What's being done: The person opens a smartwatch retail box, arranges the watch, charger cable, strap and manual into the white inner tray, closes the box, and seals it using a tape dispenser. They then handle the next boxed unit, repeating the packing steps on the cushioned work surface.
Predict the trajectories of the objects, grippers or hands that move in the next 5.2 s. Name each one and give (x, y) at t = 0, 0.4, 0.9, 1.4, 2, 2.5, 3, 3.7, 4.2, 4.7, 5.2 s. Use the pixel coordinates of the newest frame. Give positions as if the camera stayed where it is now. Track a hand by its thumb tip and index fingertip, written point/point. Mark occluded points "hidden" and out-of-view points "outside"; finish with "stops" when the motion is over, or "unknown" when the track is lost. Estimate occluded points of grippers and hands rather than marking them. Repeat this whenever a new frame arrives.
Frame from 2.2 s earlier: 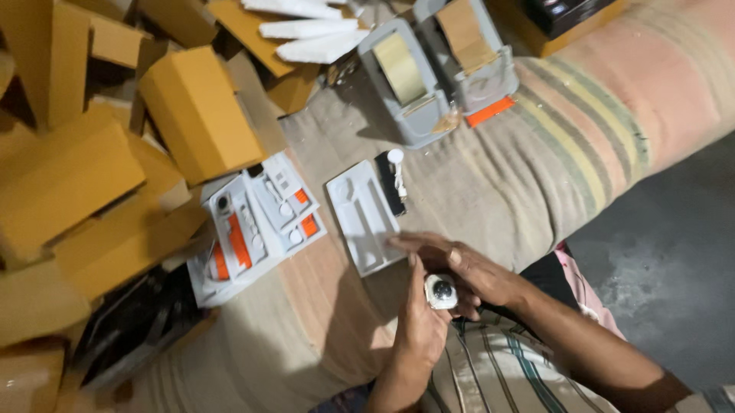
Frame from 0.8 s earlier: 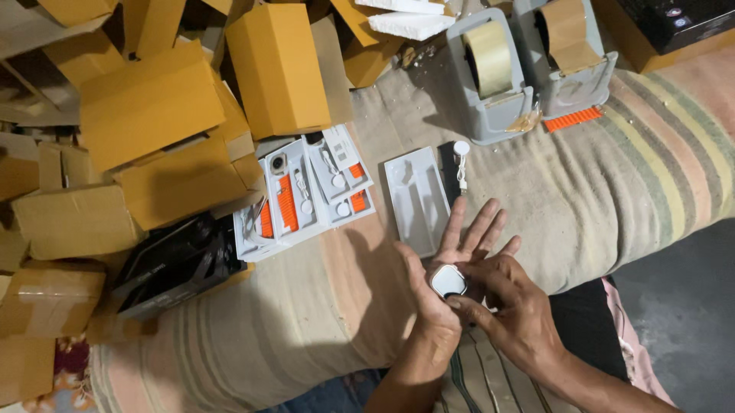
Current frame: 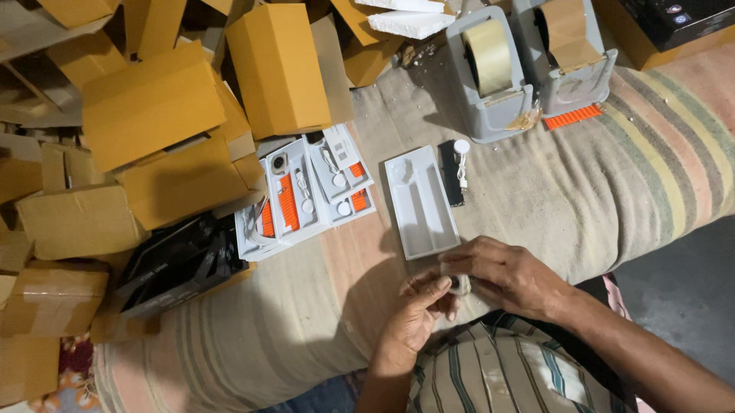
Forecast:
silver smartwatch body: (457, 282) (394, 200) (390, 173) (396, 174) (401, 174) stops
piece of clear tape: hidden hidden hidden hidden hidden hidden hidden (499, 107) (497, 146) (501, 146) (497, 171)
left hand: (442, 281)/(448, 277) (390, 207)/(390, 204) (385, 172)/(381, 174) (388, 176)/(383, 177) (414, 197)/(404, 180) (436, 199)/(425, 179) (452, 98)/(449, 124) (480, 79)/(481, 86) (479, 131)/(482, 141) (496, 130)/(497, 131) (482, 170)/(483, 166)
right hand: (474, 285)/(455, 268) (496, 225)/(490, 212) (486, 228)/(484, 217) (484, 230)/(482, 220) (485, 228)/(484, 218) (504, 215)/(500, 206) (524, 84)/(526, 41) (518, 98)/(549, 55) (516, 147)/(522, 144) (504, 154)/(505, 159) (518, 176)/(499, 180)

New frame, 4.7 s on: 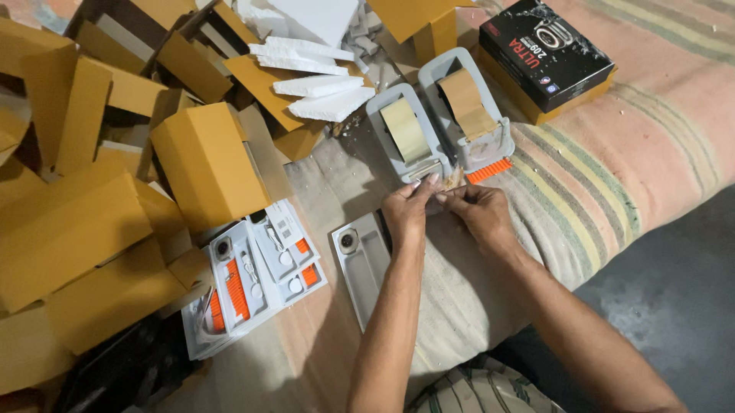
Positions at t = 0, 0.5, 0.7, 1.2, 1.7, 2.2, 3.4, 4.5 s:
white inner tray: (364, 270) (364, 270) (364, 270) (364, 270) (387, 257) (404, 273) stops
piece of clear tape: (440, 192) (439, 219) (411, 240) (390, 259) (395, 222) (384, 235) (381, 239) (364, 243)
left hand: (433, 178)/(434, 177) (424, 223)/(425, 217) (390, 237)/(393, 224) (370, 271)/(372, 252) (386, 283)/(377, 268) (382, 308)/(360, 290) (381, 286)/(362, 268) (403, 276)/(374, 244)
right hand: (443, 198)/(446, 203) (459, 220)/(444, 224) (451, 232)/(426, 238) (406, 264)/(405, 269) (402, 222)/(405, 220) (393, 226)/(401, 228) (389, 227)/(395, 228) (371, 229)/(380, 232)

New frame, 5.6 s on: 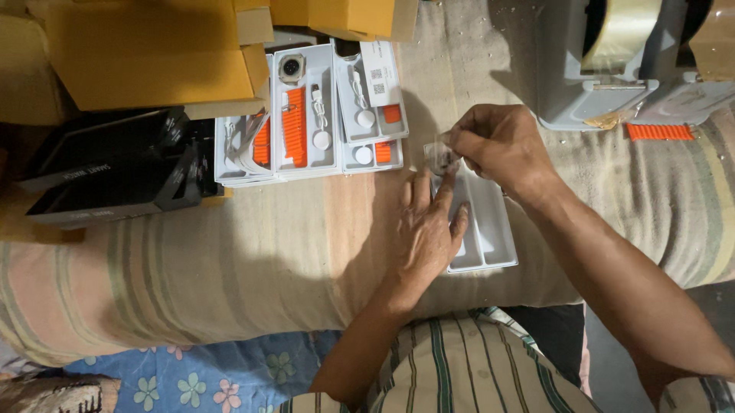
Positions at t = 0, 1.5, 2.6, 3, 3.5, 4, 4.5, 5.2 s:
left hand: (466, 209)/(450, 169) (451, 221)/(438, 188) (425, 219)/(410, 181) (427, 216)/(408, 173) (457, 202)/(426, 153) (454, 203)/(426, 156) (460, 204)/(423, 150) (456, 197)/(427, 151)
right hand: (449, 136)/(452, 143) (469, 136)/(472, 141) (458, 147)/(462, 154) (454, 147)/(458, 154) (449, 150)/(456, 155) (466, 150)/(476, 149) (471, 153)/(479, 145) (430, 194)/(436, 149)

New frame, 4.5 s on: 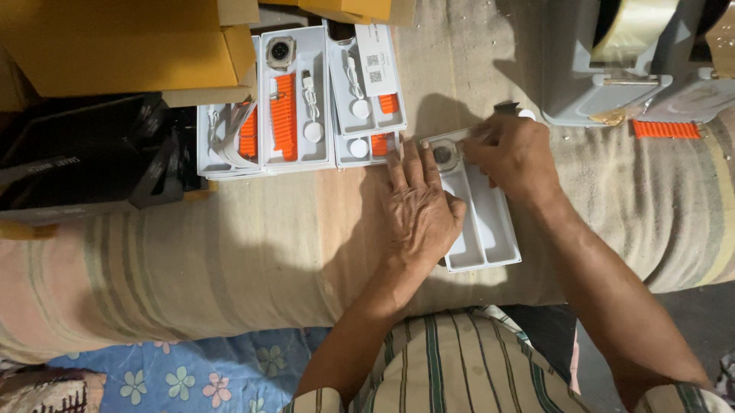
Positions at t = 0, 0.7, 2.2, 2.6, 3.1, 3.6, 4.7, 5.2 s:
white inner tray: (472, 201) (470, 203) (464, 201) (463, 201) (461, 204) (464, 204) (458, 204) (455, 205)
left hand: (457, 200)/(421, 143) (453, 193)/(425, 144) (454, 228)/(428, 165) (469, 211)/(437, 157) (468, 195)/(457, 143) (465, 185)/(442, 139) (459, 180)/(453, 137) (449, 159)/(430, 117)
right hand: (470, 147)/(478, 139) (427, 190)/(434, 142) (444, 228)/(447, 168) (460, 210)/(492, 143) (478, 200)/(492, 156) (475, 202)/(468, 153) (479, 203)/(489, 142) (479, 190)/(498, 141)

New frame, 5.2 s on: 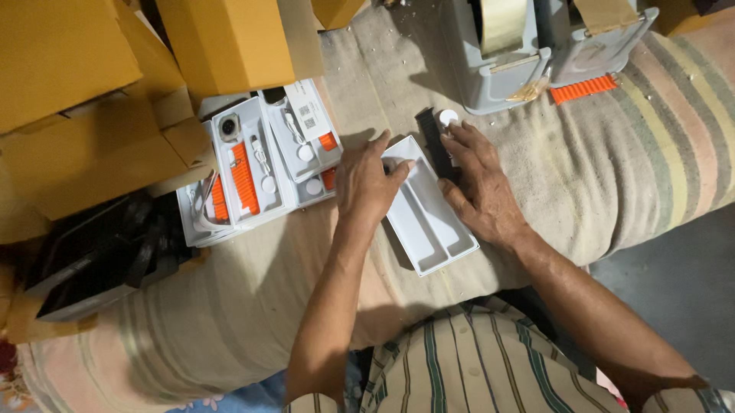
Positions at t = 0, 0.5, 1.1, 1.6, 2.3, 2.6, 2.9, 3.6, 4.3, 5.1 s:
left hand: (413, 166)/(386, 134) (400, 172)/(387, 147) (433, 223)/(376, 189) (437, 221)/(377, 183) (431, 230)/(379, 187) (427, 226)/(381, 182) (423, 220)/(384, 178) (442, 185)/(412, 137) (416, 157)/(407, 139) (427, 204)/(406, 148)
right hand: (444, 186)/(445, 138) (436, 194)/(437, 140) (425, 174)/(398, 145) (429, 172)/(397, 134) (430, 198)/(424, 172) (432, 193)/(428, 166) (433, 191)/(426, 167) (423, 193)/(413, 167) (423, 207)/(413, 171) (418, 206)/(412, 171)

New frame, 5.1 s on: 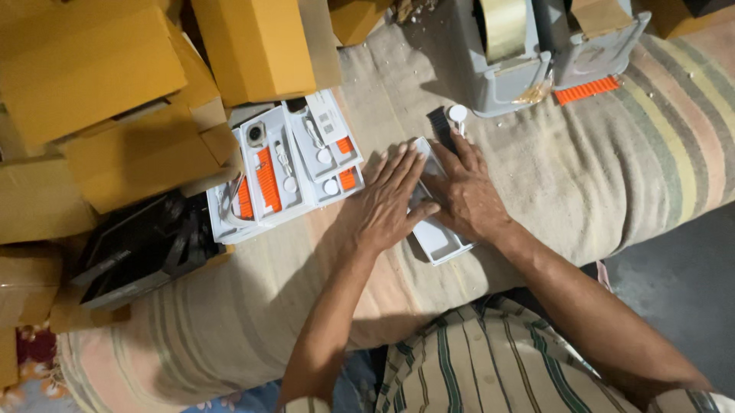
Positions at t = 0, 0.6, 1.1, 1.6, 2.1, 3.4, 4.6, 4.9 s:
white inner tray: (426, 202) (426, 202) (426, 200) (427, 201) (430, 202) (445, 196) stops
left hand: (439, 206)/(418, 153) (435, 222)/(397, 166) (458, 228)/(398, 185) (449, 190)/(387, 167) (449, 192)/(391, 166) (427, 240)/(419, 213) (430, 178)/(395, 157) (424, 194)/(414, 186)
right hand: (430, 209)/(424, 176) (430, 208)/(419, 173) (429, 206)/(422, 173) (428, 204)/(419, 173) (428, 204)/(422, 175) (448, 177)/(452, 172) (441, 176)/(448, 170) (441, 177)/(450, 170)

